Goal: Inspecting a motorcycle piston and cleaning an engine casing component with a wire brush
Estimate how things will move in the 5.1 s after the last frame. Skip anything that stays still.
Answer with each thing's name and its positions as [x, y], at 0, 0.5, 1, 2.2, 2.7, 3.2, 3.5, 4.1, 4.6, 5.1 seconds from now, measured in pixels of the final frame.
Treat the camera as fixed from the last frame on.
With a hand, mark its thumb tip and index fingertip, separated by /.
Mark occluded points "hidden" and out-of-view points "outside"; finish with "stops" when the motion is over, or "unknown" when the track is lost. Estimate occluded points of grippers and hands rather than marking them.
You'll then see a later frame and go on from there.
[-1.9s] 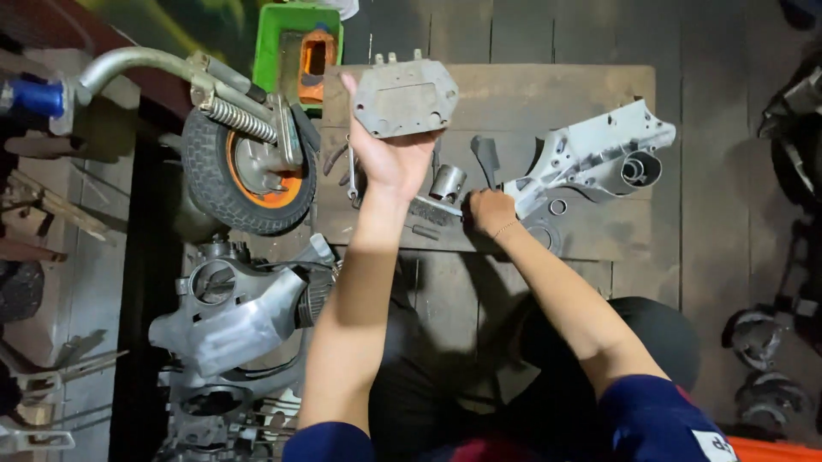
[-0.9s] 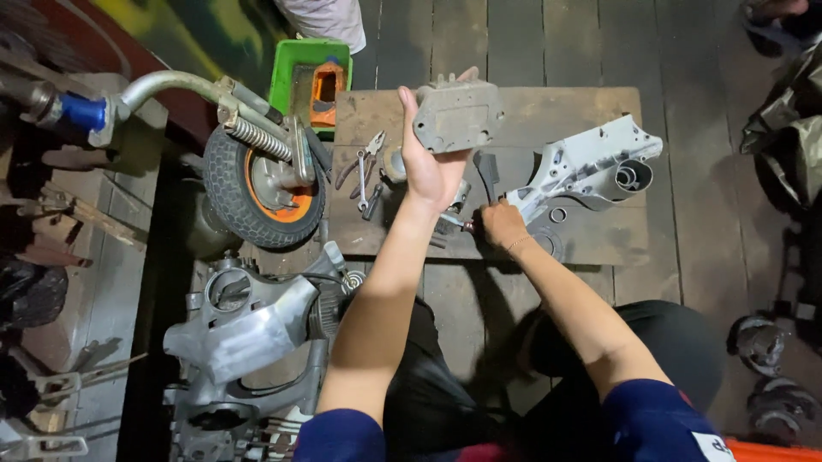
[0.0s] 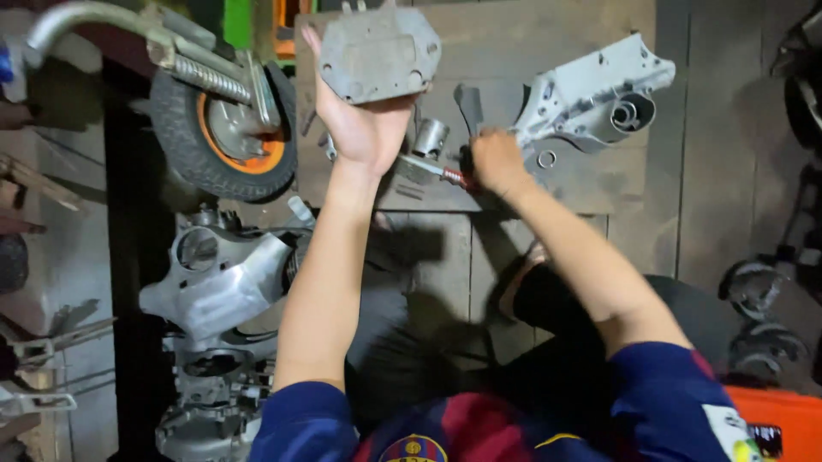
grey metal engine cover plate: [379, 53] [413, 76] [426, 76] [419, 74] [432, 92] [462, 117] [452, 119] [419, 93] [460, 125] [454, 117]
wire brush with red handle: [435, 172] [435, 172] [435, 172] [543, 98] [492, 112] [517, 107] [506, 108] [483, 128] [510, 109] [516, 107]
left hand: [307, 47]/[372, 5] [348, 44]/[436, 23] [370, 44]/[452, 24] [366, 46]/[410, 31] [388, 46]/[429, 35] [421, 71]/[445, 62] [411, 73]/[436, 67] [389, 56]/[419, 51] [420, 80]/[446, 75] [418, 69]/[447, 60]
right hand: [482, 158]/[481, 150] [461, 188]/[469, 180] [466, 201]/[469, 182] [547, 139]/[540, 146] [524, 145]/[526, 190] [537, 141]/[535, 187] [530, 148]/[525, 191] [515, 163]/[510, 200] [531, 149]/[528, 193] [534, 146]/[532, 193]

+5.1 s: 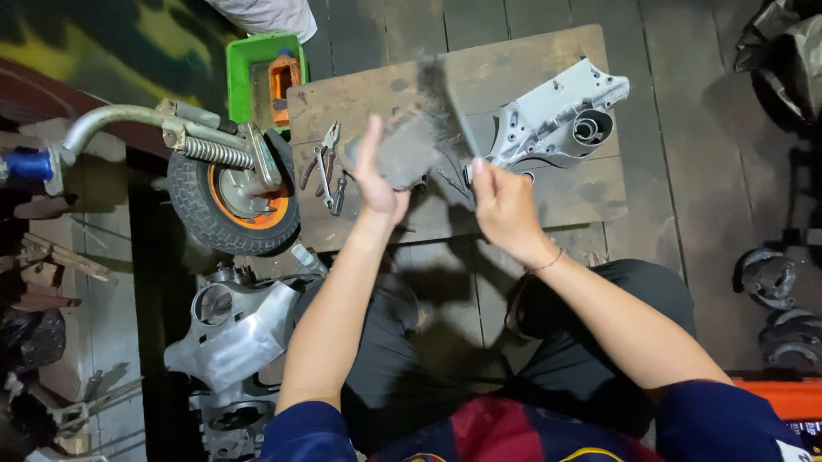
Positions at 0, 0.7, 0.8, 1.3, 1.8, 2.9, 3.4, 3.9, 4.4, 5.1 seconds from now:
grey metal engine cover plate: [407, 151] [413, 158] [398, 150] [378, 144] [386, 148] [383, 141] [367, 140] [381, 144] [368, 142] [384, 148]
wire brush with red handle: [461, 135] [454, 139] [446, 148] [430, 168] [437, 153] [436, 161] [429, 167] [492, 109] [433, 161] [436, 152]
left hand: [364, 118]/[394, 106] [366, 128]/[391, 119] [356, 122]/[383, 111] [339, 120]/[365, 109] [344, 120]/[369, 109] [343, 119]/[369, 109] [325, 117]/[352, 102] [333, 116]/[367, 98] [327, 123]/[352, 108] [337, 122]/[359, 109]
right hand: [476, 165]/[486, 208] [472, 172]/[475, 207] [467, 177]/[473, 212] [455, 191]/[457, 222] [458, 180]/[462, 213] [456, 186]/[465, 223] [450, 190]/[462, 226] [510, 135]/[495, 189] [456, 182]/[467, 219] [456, 180]/[461, 215]

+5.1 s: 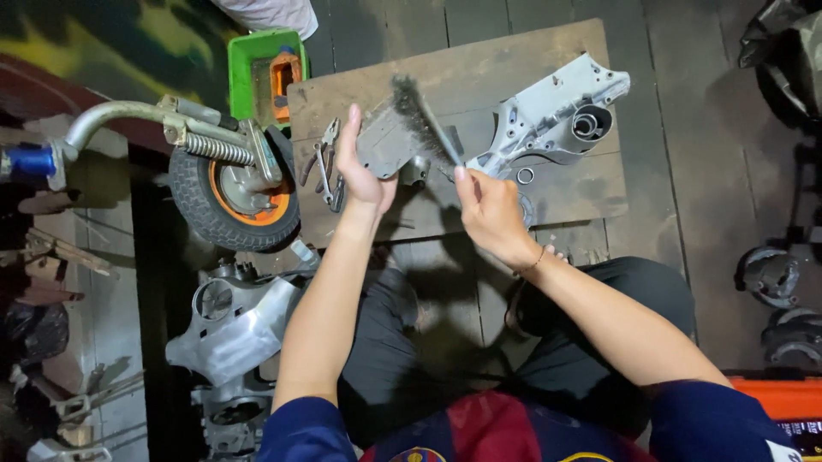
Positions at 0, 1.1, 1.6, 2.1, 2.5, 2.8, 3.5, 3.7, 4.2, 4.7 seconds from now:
grey metal engine cover plate: [389, 140] [388, 138] [432, 152] [428, 149] [439, 150] [414, 140] [395, 121] [431, 140] [425, 138] [446, 124]
wire brush with red handle: [442, 145] [438, 156] [457, 135] [455, 142] [459, 138] [440, 160] [424, 178] [447, 150] [436, 173] [461, 160]
left hand: [342, 113]/[365, 100] [359, 108]/[381, 101] [393, 117]/[411, 120] [392, 119]/[409, 110] [400, 121]/[420, 115] [374, 109]/[391, 102] [357, 108]/[381, 98] [387, 113]/[398, 100] [384, 115]/[407, 105] [408, 95]/[434, 89]
right hand: [461, 173]/[466, 209] [458, 180]/[465, 215] [471, 164]/[478, 203] [469, 170]/[477, 212] [470, 168]/[478, 209] [457, 184]/[466, 220] [448, 200]/[460, 230] [462, 176]/[471, 221] [455, 195]/[464, 236] [484, 186]/[493, 227]

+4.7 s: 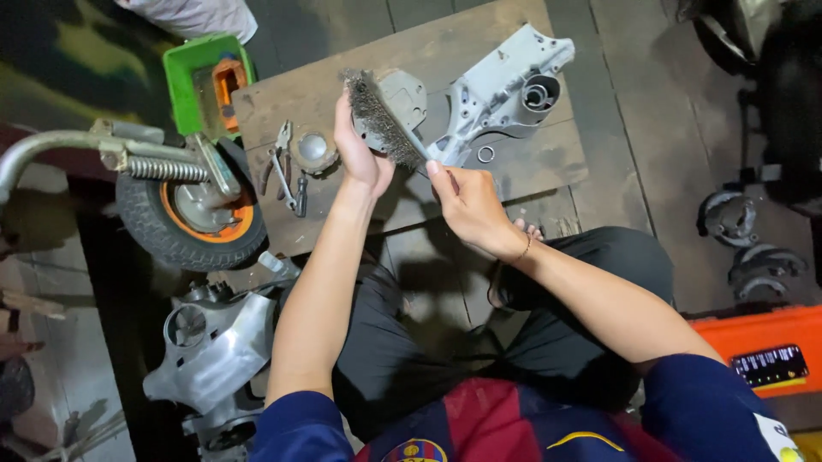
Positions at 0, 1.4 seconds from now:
grey metal engine cover plate: [389, 110] [450, 110]
wire brush with red handle: [408, 144] [472, 125]
left hand: [344, 88]/[370, 77] [414, 80]/[440, 71]
right hand: [436, 166]/[453, 206] [484, 157]/[483, 207]

